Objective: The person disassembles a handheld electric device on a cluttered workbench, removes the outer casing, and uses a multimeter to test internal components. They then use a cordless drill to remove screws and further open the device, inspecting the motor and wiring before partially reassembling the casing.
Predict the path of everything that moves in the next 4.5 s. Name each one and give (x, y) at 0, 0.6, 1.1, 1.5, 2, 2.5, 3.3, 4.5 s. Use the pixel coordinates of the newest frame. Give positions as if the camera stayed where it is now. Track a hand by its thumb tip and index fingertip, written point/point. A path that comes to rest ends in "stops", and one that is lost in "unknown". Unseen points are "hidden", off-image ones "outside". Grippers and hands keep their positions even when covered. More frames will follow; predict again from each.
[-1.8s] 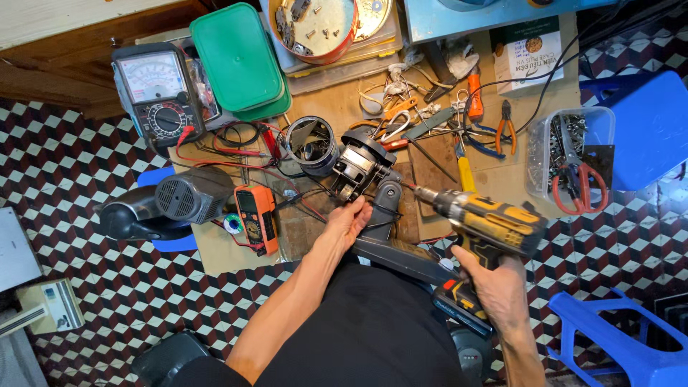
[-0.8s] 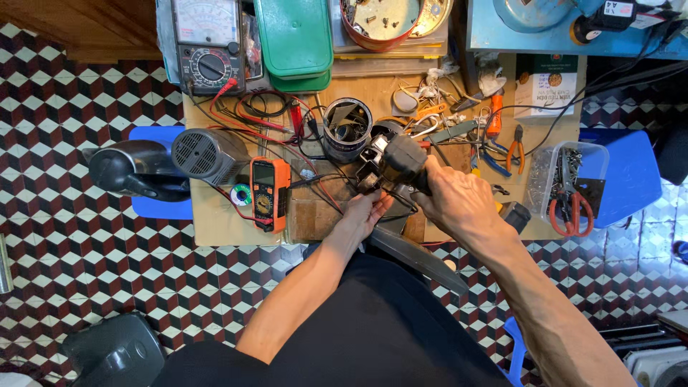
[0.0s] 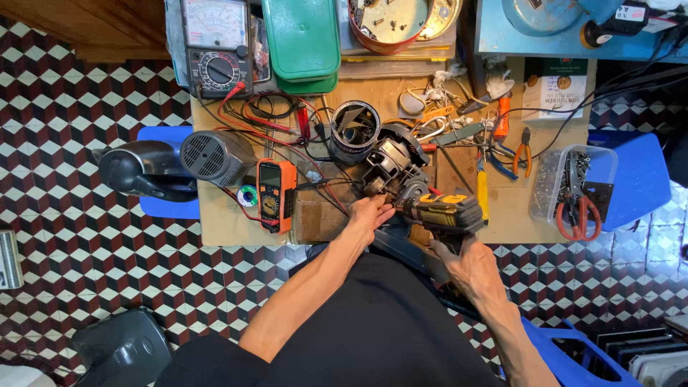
yellow and black cordless drill: (443, 215) (512, 261) (487, 247) (488, 238) (491, 241) (536, 292) (536, 191) (506, 140)
fan motor on grey stand and base: (398, 191) (401, 204) (407, 196) (408, 194) (410, 194) (404, 203) (393, 191) (380, 186)
red test probe: (447, 199) (447, 199) (447, 199) (447, 199) (447, 199) (447, 199) (447, 199) (430, 191)
left hand: (384, 193)/(384, 193) (373, 204)/(375, 205) (411, 219)/(412, 190) (405, 225)/(409, 193) (405, 228)/(409, 205) (356, 199)/(350, 185) (337, 208)/(318, 194) (371, 247)/(396, 239)
right hand: (434, 244)/(446, 234) (482, 267)/(484, 273) (461, 263)/(472, 261) (465, 254)/(477, 248) (465, 258)/(476, 256) (513, 294)/(514, 294) (517, 196)/(515, 197) (436, 204)/(441, 196)

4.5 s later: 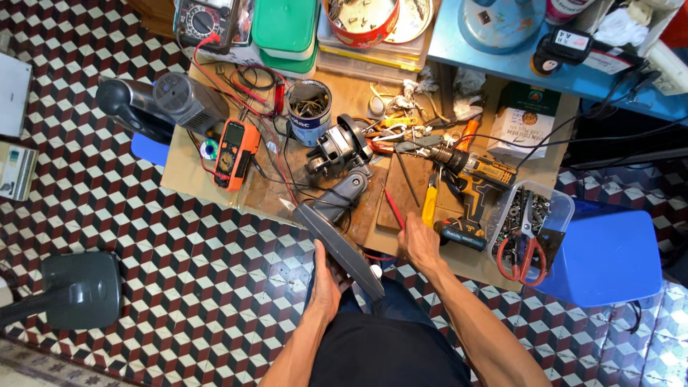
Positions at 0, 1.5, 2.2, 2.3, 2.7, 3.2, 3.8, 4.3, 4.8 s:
fan motor on grey stand and base: (346, 191) (367, 190) (380, 210) (362, 203) (319, 198) (320, 178) (308, 192) (322, 181) (323, 171)
orange digital multimeter: (234, 154) (234, 154) (234, 154) (234, 154) (234, 154) (234, 154) (230, 147) (248, 125) (268, 99)
red test probe: (393, 210) (421, 209) stops
left hand: (318, 245)/(349, 248) (358, 168)/(330, 137) (345, 193)/(320, 168) (324, 191)/(297, 173) (282, 210)/(264, 220) (284, 198)/(274, 224) (299, 199)/(282, 220) (299, 202)/(284, 224) (298, 187)/(284, 209)
right hand: (402, 229)/(409, 222) (375, 251)/(394, 218) (404, 278)/(393, 236) (401, 257)/(384, 220) (373, 202)/(349, 191) (360, 159)/(337, 154) (247, 169)/(218, 159) (263, 147)/(237, 131) (274, 118)/(248, 96)

